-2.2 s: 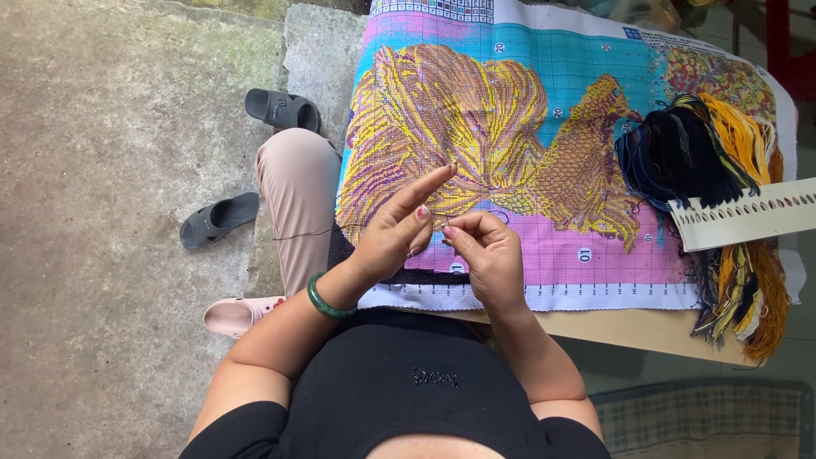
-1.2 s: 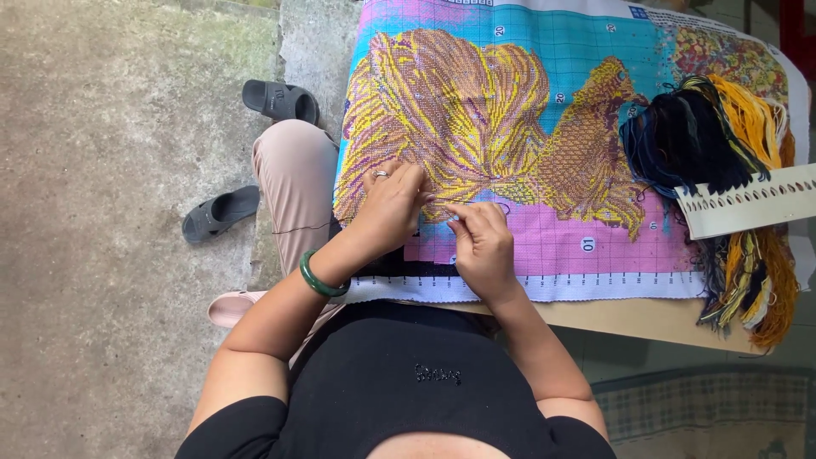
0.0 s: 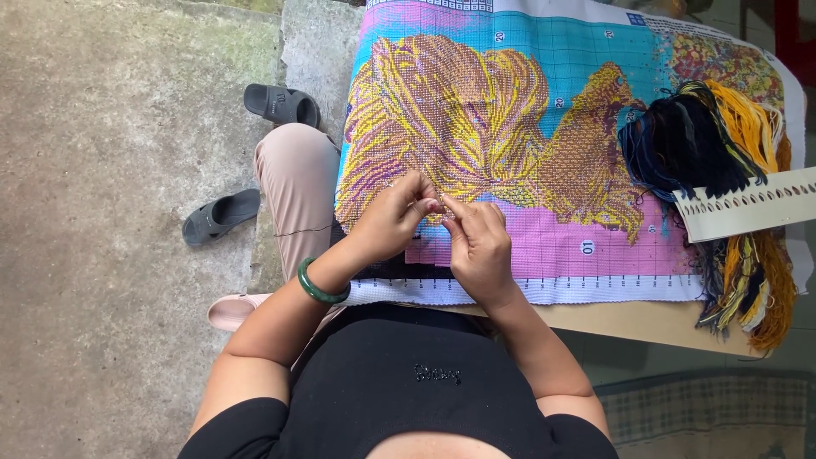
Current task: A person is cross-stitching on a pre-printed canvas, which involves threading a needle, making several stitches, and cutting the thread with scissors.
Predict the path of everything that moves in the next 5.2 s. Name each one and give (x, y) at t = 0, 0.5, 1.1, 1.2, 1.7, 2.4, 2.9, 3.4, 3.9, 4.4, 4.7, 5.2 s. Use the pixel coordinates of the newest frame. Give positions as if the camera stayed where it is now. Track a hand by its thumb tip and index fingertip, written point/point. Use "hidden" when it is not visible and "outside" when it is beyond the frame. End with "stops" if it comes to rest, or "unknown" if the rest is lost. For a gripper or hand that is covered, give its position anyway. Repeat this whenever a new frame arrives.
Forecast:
strand of black thread: (342, 224) (431, 216) (362, 222) (364, 222) (363, 222) (349, 224) stops
sewing needle: (441, 208) (481, 201) (458, 206) (458, 204) (465, 206) (458, 213) (448, 211) (446, 214) stops
left hand: (435, 203)/(433, 204) (395, 220)/(409, 202) (448, 202)/(460, 174) (451, 203)/(463, 182) (459, 208)/(463, 202) (435, 187)/(435, 190) (441, 195)/(444, 200) (442, 201)/(443, 206) (443, 207)/(443, 211) stops
right hand: (447, 218)/(443, 198) (495, 205)/(482, 198) (467, 211)/(455, 204) (469, 211)/(459, 204) (467, 215)/(476, 203) (464, 212)/(463, 212) (452, 215)/(454, 213) (449, 220)/(451, 218) (447, 226)/(449, 221) stops

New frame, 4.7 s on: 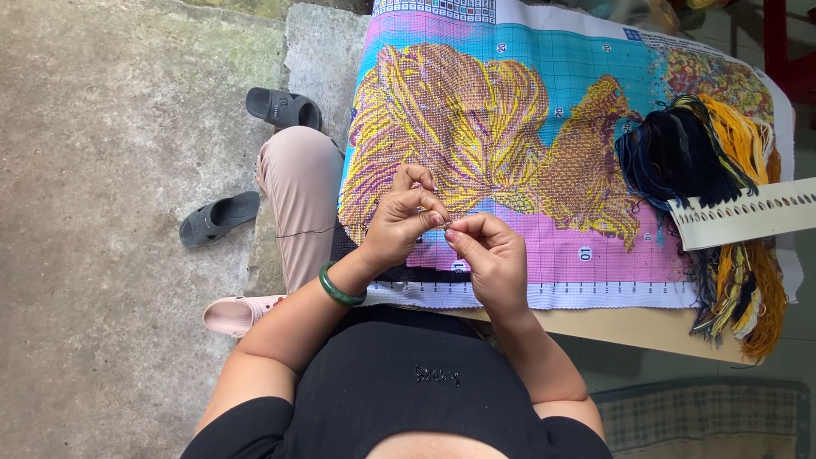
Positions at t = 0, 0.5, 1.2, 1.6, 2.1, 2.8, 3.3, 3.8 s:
strand of black thread: (351, 226) (351, 226) (345, 228) (346, 228) (346, 228) (417, 240) (382, 219) (370, 227)
sewing needle: (447, 224) (449, 224) (446, 224) (441, 224) (437, 225) (470, 214) (478, 208) (491, 219)
left hand: (444, 215)/(445, 217) (445, 216)/(448, 217) (437, 233)/(437, 225) (435, 231)/(436, 224) (433, 230)/(430, 228) (349, 300)/(347, 301) (294, 330)/(296, 296) (241, 239)/(243, 236)
right hand: (447, 232)/(451, 227) (449, 231)/(452, 228) (452, 228)/(450, 224) (449, 230)/(447, 226) (446, 233)/(442, 228) (475, 216)/(473, 214) (482, 217)/(477, 209) (495, 221)/(496, 225)

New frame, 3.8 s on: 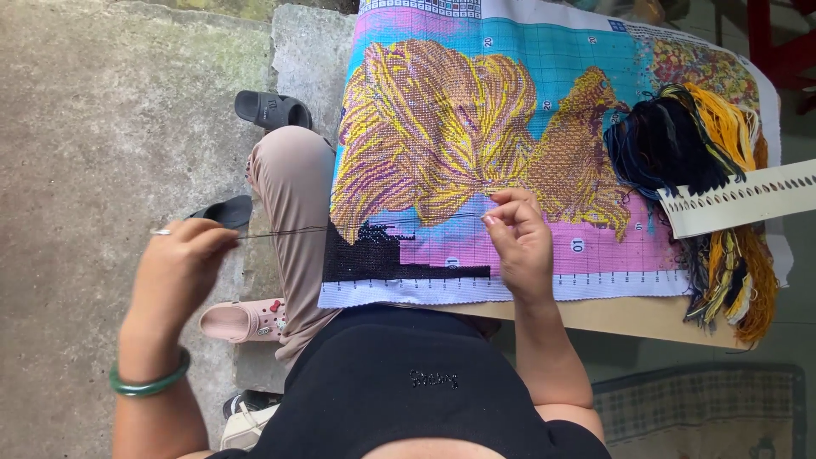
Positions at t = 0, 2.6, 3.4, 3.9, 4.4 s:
strand of black thread: (363, 226) (522, 248) (539, 256) hidden hidden
left hand: (233, 243)/(236, 240) (399, 158)/(407, 162) (440, 230)/(439, 239) (298, 246)/(298, 248) (333, 280)/(318, 287)
right hand: (488, 216)/(489, 220) (726, 306)/(723, 301) (627, 269)/(620, 278) unknown

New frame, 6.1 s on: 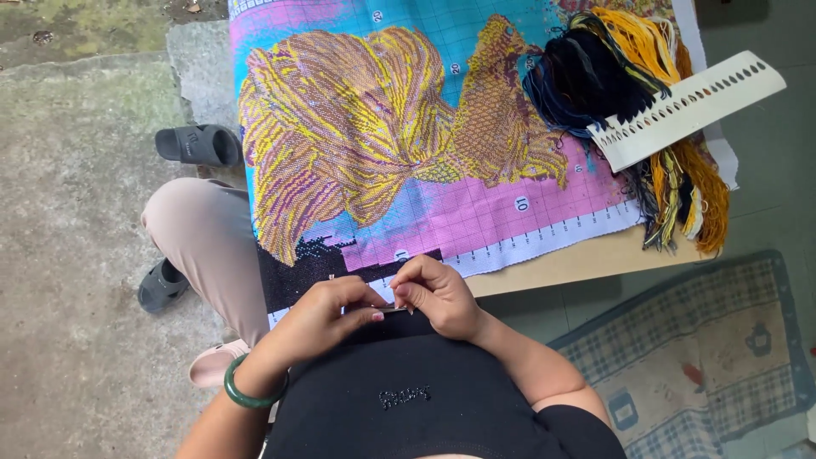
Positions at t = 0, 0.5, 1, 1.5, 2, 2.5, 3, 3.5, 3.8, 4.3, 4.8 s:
strand of black thread: (388, 307) (387, 299) (391, 304) (389, 299) (390, 292) (383, 303) (395, 275) (394, 269) (353, 228) (329, 197) (328, 204)
sewing needle: (395, 303) (395, 297) (392, 302) (391, 296) (389, 288) (367, 288) hidden hidden hidden (361, 116) (361, 116)
black and green scissors: hidden hidden hidden hidden hidden hidden hidden hidden hidden (560, 351) (484, 280)
left hand: (381, 315)/(385, 307) (373, 301)/(372, 301) (382, 301)/(382, 308) (382, 285)/(381, 296) (381, 287)/(381, 294) (359, 283)/(359, 288) (353, 270)/(352, 277) (348, 147)/(337, 158) (325, 166)/(314, 142) (379, 263)/(373, 262) (378, 267)/(375, 267)
right hand: (398, 284)/(395, 288) (397, 289)/(395, 293) (402, 292)/(398, 294) (405, 285)/(402, 286) (402, 285)/(399, 288) (409, 290)/(411, 279) (638, 295)/(633, 288) (543, 242)/(528, 238) (520, 272)/(511, 270) (567, 341)/(567, 343) (522, 362)/(459, 290)

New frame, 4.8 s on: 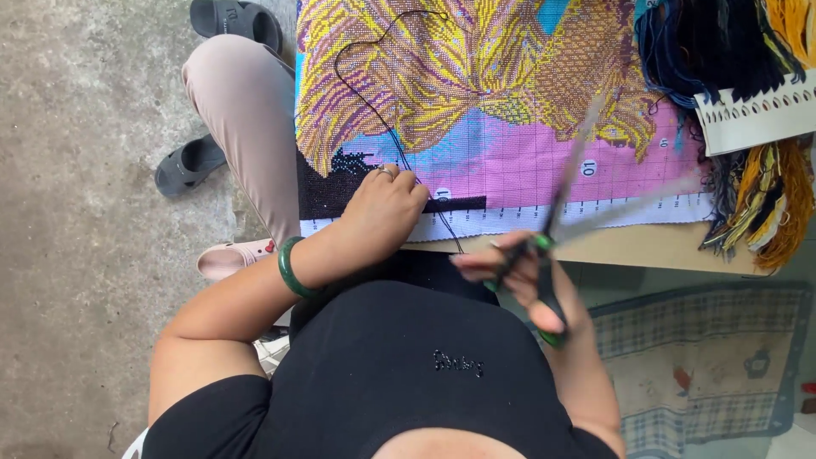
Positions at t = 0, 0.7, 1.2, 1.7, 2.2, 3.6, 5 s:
black and green scissors: (542, 242) (533, 243) (519, 261) (506, 241) (476, 220) (470, 216) (559, 325)
left hand: (418, 203)/(414, 202) (431, 197)/(429, 197) (433, 188)/(432, 189) (443, 194)/(438, 195) (443, 196)/(438, 198) (446, 195)/(439, 196) (284, 161)/(261, 135)
right hand: (563, 336)/(509, 246) (505, 290)/(533, 232) (527, 300)/(545, 264) (525, 279)/(537, 239) (485, 254)/(505, 216) (470, 250)/(495, 213) (587, 314)/(541, 323)

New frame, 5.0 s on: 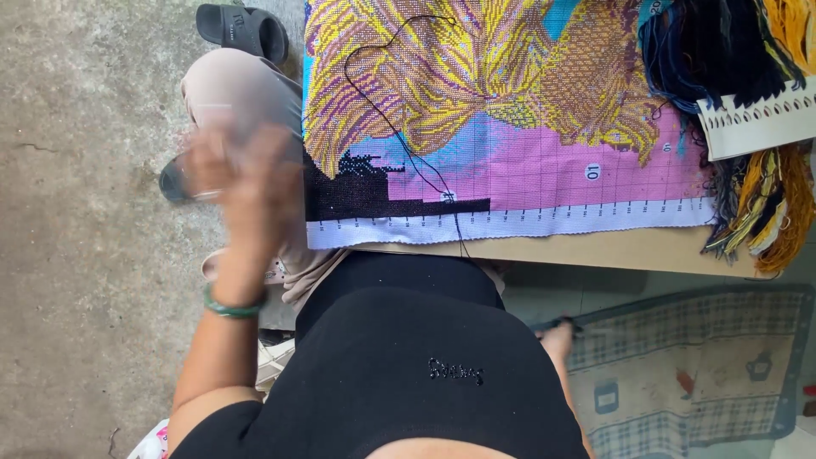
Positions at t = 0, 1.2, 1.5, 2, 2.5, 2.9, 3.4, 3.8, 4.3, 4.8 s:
printed cross-stitch canvas: (539, 71) (539, 71) (539, 71) (539, 71) (539, 71) (539, 71) (539, 71) (540, 74) (521, 72) (523, 64)
strand of black thread: (389, 125) (399, 142) (415, 164) (423, 174) (538, 236) (538, 310) (403, 252) (413, 256) hidden hidden
sewing needle: (451, 22) hidden hidden (583, 236) hidden hidden hidden (472, 222) (460, 227) (478, 221)
black and green scissors: (558, 328) (520, 275) hidden hidden hidden hidden hidden hidden hidden hidden
left hand: (286, 165)/(264, 139) (456, 36)/(441, 37) (466, 56)/(455, 65) (556, 223)/(561, 223) (450, 205)/(446, 205) (269, 187)/(262, 190) (327, 251)/(321, 270) (320, 229)/(332, 245) (316, 238)/(345, 249) (375, 188)/(383, 193)
right hand: (586, 317)/(540, 326) (519, 269)/(528, 274) (508, 242)/(510, 247) (542, 276)/(553, 235) (741, 320)/(740, 337) (774, 344)/(770, 349) (778, 339)/(773, 316) (485, 231)/(473, 222) (473, 229)/(459, 225) (487, 224)/(474, 220)

